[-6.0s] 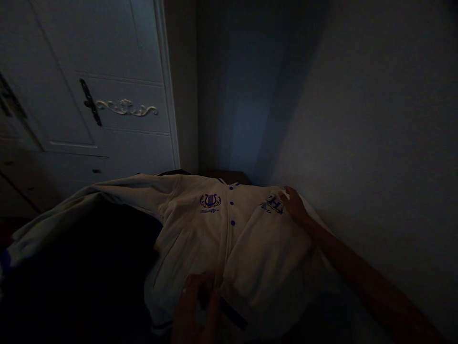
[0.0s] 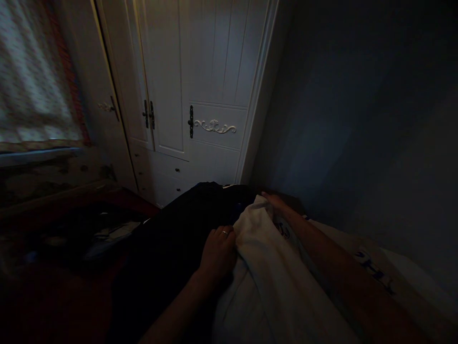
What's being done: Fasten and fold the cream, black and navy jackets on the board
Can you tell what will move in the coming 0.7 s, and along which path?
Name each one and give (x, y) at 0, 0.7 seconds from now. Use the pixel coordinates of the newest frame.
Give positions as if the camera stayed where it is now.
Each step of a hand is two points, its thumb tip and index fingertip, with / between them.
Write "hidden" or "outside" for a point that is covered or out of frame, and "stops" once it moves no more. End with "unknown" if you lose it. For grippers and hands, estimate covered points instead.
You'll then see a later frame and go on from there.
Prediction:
cream varsity jacket with purple trim: (293, 277) (298, 288)
right hand: (260, 195)/(263, 202) (280, 204)/(279, 205)

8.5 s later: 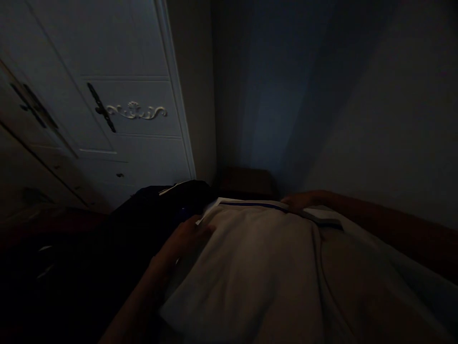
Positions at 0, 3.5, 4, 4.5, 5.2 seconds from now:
cream varsity jacket with purple trim: (276, 268) (283, 301) (285, 296) (283, 292) (272, 291)
left hand: (214, 225)/(206, 220) (166, 309)/(164, 294) (174, 304)/(171, 299) (170, 280)/(156, 247) (272, 269)/(263, 236)
right hand: (287, 216)/(279, 213) outside outside outside (284, 255)/(283, 232)

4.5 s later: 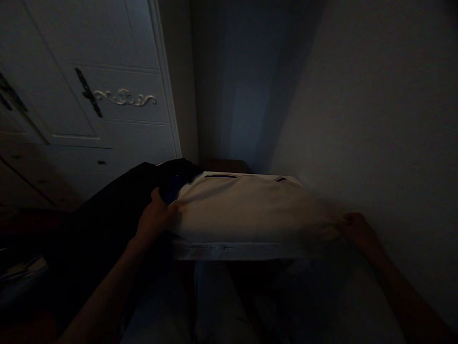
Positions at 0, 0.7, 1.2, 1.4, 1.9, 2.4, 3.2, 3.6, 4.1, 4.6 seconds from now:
cream varsity jacket with purple trim: (247, 208) (243, 218) (243, 217) (242, 217) (240, 220) (240, 219) (242, 219) (238, 217) (239, 217) (273, 226)
left hand: (176, 203)/(162, 191) (241, 201)/(236, 188) (240, 199)/(228, 186) (239, 194)/(229, 189) (233, 189)/(224, 181) (207, 189)/(202, 183) (202, 187)/(201, 186) (171, 197)/(174, 196) (225, 256)/(211, 234) (239, 213)/(218, 197)
right hand: (335, 222)/(337, 216) (249, 195)/(250, 187) (255, 195)/(255, 188) (252, 181)/(252, 185) (243, 185)/(241, 183) (257, 182)/(257, 180) (278, 184)/(277, 185) (247, 181)/(246, 173) (248, 183)/(249, 184) (272, 188)/(278, 192)

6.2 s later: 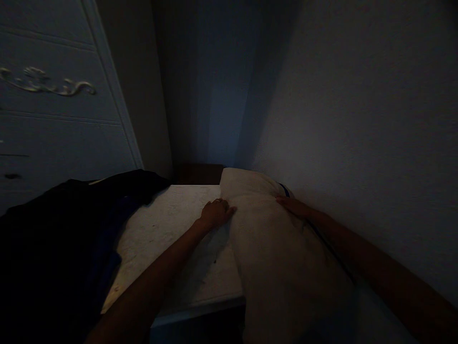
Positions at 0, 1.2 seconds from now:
cream varsity jacket with purple trim: (276, 250) (271, 242)
left hand: (236, 206)/(229, 207) (268, 242)/(266, 228)
right hand: (276, 199)/(272, 198) (259, 178)/(263, 179)

